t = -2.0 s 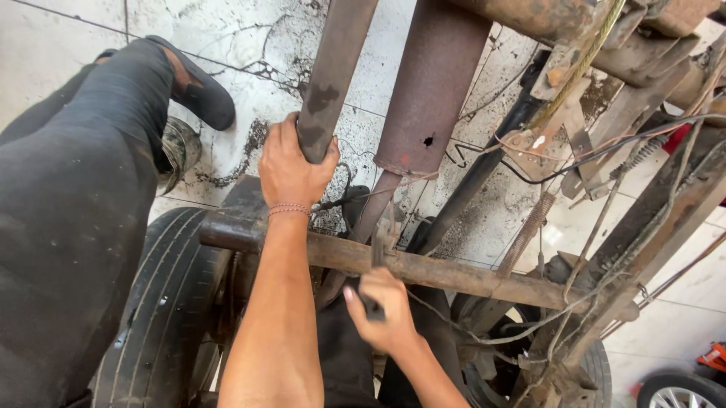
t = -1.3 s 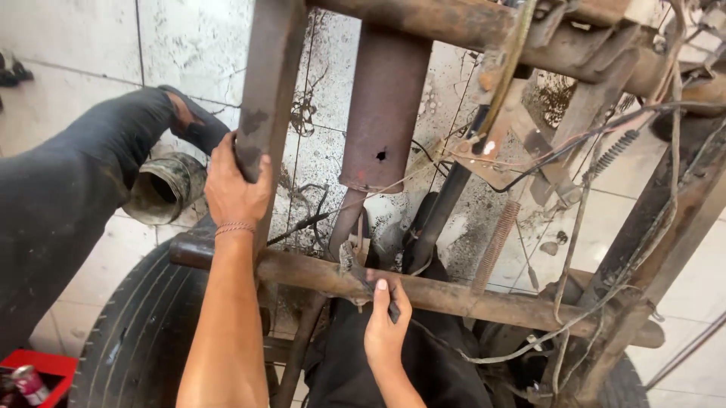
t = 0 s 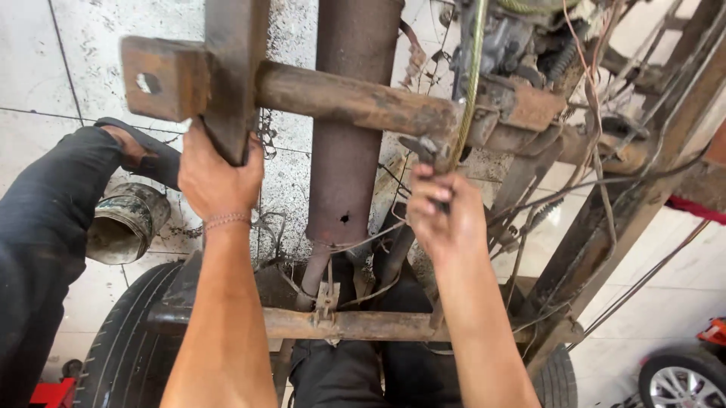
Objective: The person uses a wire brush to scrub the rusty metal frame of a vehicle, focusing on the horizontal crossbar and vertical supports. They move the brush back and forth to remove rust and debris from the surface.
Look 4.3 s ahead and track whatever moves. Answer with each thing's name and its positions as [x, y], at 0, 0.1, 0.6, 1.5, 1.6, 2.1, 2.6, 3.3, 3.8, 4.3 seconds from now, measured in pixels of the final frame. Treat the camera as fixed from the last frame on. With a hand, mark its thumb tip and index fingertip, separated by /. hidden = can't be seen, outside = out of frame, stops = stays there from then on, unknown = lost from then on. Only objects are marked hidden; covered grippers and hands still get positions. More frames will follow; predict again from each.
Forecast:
black-handled wire brush: [431, 168] [429, 171] [409, 172] [399, 148] [382, 184] [408, 177] [404, 178] [408, 154] [411, 179] [413, 215]
left hand: [249, 135]/[195, 115] [249, 135]/[202, 123] [247, 122]/[207, 116] [250, 116]/[203, 103] [249, 116]/[201, 100] [243, 112]/[190, 94] [230, 110]/[171, 89] [226, 108]/[171, 80] [232, 98]/[170, 67] [233, 86]/[173, 54]
right hand: [436, 180]/[426, 167] [434, 171]/[425, 160] [420, 173]/[418, 166] [391, 158]/[388, 155] [384, 187]/[370, 180] [392, 198]/[399, 200] [394, 202]/[382, 210] [400, 190]/[389, 202] [409, 200]/[394, 206] [407, 235]/[385, 241]

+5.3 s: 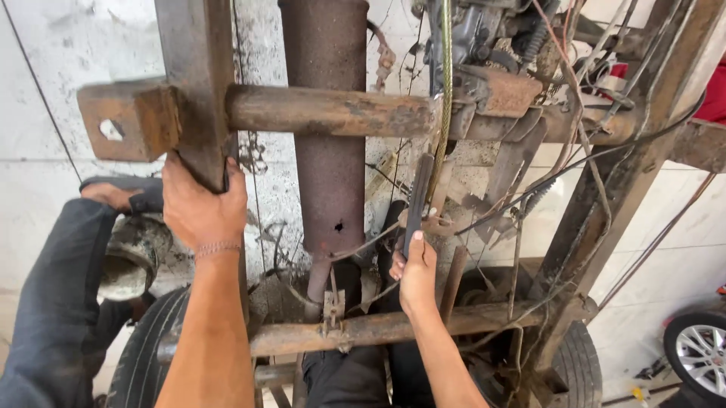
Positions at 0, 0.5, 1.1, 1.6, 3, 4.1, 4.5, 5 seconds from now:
black-handled wire brush: [417, 204] [431, 173] [387, 191] [401, 164] [441, 143] [340, 171] [383, 168] [330, 170]
left hand: [229, 164]/[173, 150] [236, 167]/[180, 151] [231, 163]/[174, 146] [237, 155]/[183, 140] [235, 154]/[187, 146] [246, 157]/[203, 156] [249, 157]/[208, 156] [254, 155]/[216, 154]
right hand: [419, 229]/[399, 246] [431, 213]/[410, 225] [384, 216]/[363, 230] [388, 185]/[363, 194] [449, 179]/[449, 159] [344, 181]/[335, 210] [372, 178]/[348, 194] [335, 177]/[326, 199]

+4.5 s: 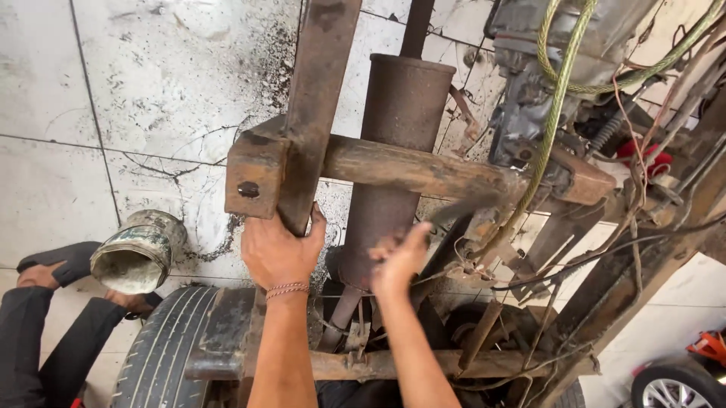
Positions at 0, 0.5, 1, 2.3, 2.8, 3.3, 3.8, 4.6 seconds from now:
black-handled wire brush: [437, 219] [382, 213] [409, 197] [317, 230] [349, 188] [409, 114] [403, 137] [482, 147]
left hand: [313, 205]/[274, 202] [318, 204]/[281, 201] [316, 201]/[280, 203] [285, 207]/[274, 194] [297, 204]/[278, 194] [310, 207]/[289, 203] [309, 210]/[292, 212] [311, 198]/[291, 187]
right hand: [424, 227]/[397, 239] [388, 223]/[374, 240] [386, 212]/[371, 234] [324, 253]/[330, 216] [358, 219]/[364, 177] [429, 146]/[426, 108] [421, 142]/[419, 150] [498, 165]/[480, 156]

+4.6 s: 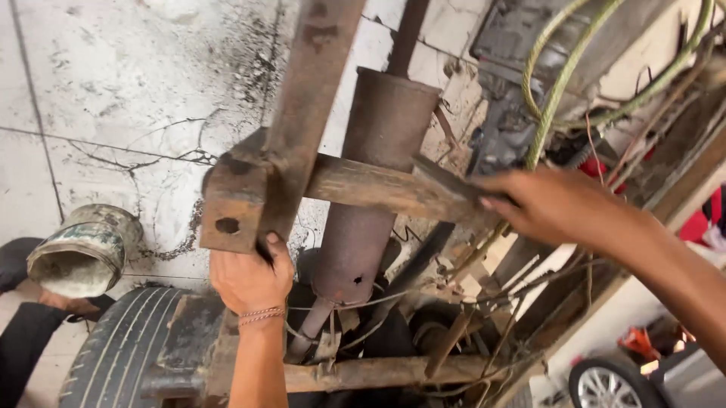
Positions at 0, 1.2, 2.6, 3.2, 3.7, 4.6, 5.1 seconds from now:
black-handled wire brush: [463, 187] [475, 197] [472, 218] [532, 328] [476, 399] [495, 397] [550, 384]
left hand: [270, 233]/[246, 219] [273, 238]/[245, 230] [264, 231]/[242, 221] [258, 230]/[228, 223] unknown
right hand: [479, 212]/[460, 194] [504, 225]/[501, 219] [483, 241]/[476, 217] [538, 363]/[549, 355] outside/[482, 398] outside outside/[561, 391]

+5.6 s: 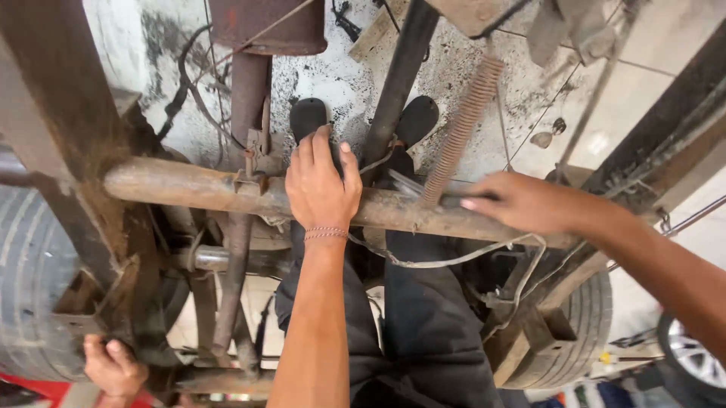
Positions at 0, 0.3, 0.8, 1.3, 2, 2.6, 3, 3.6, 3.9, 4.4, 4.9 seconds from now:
black-handled wire brush: [442, 196] [429, 204] [411, 194] [403, 199] [450, 216] [425, 191] [448, 190] [492, 202] [534, 243] [496, 300] [484, 259]
left hand: [343, 144]/[326, 126] [341, 147]/[323, 127] [339, 147]/[320, 128] [344, 147]/[326, 130] [352, 143]/[338, 137] [354, 140]/[342, 137] [361, 132]/[344, 134] [372, 128]/[357, 129] [440, 193]/[427, 187] [444, 187]/[429, 176] [423, 166]/[403, 159]
right hand: [473, 208]/[464, 209] [460, 213]/[443, 200] [443, 200]/[435, 197] [438, 207]/[436, 203] [468, 233]/[460, 217] [454, 210]/[448, 198] [466, 213]/[459, 193] [507, 222]/[494, 205] [550, 271]/[549, 239] [498, 319]/[485, 309] [481, 265]/[471, 258]

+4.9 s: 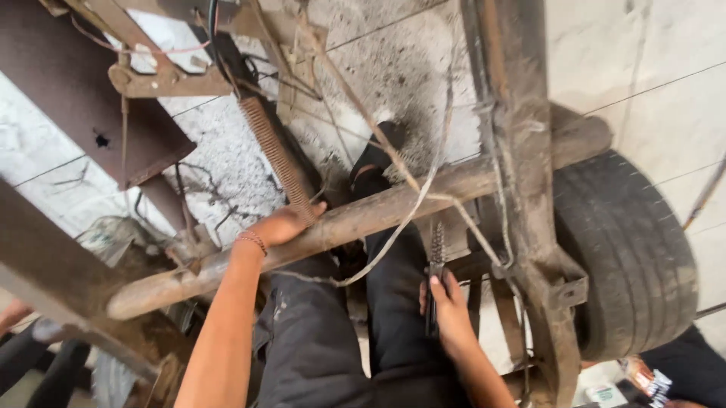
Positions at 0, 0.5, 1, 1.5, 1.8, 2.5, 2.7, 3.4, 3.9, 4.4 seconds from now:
black-handled wire brush: [436, 275] [393, 255] [370, 203] [366, 204] [358, 191] [423, 211] [442, 217] [577, 184] [482, 146] [439, 188]
left hand: [323, 211]/[320, 211] [332, 209]/[319, 223] [315, 199]/[305, 198] [316, 193]/[301, 192] [318, 191]/[306, 191] [317, 180]/[303, 182] [318, 176]/[304, 179] [311, 178]/[306, 181] [309, 169]/[304, 177] [319, 172]/[311, 175]
right hand: [432, 282]/[425, 278] [387, 259]/[387, 258] [362, 229]/[363, 222] [362, 231]/[367, 225] [358, 220]/[363, 216] [415, 202]/[421, 196] [428, 211]/[430, 213] [585, 214]/[583, 182] [492, 162]/[495, 164] [454, 188]/[441, 179]

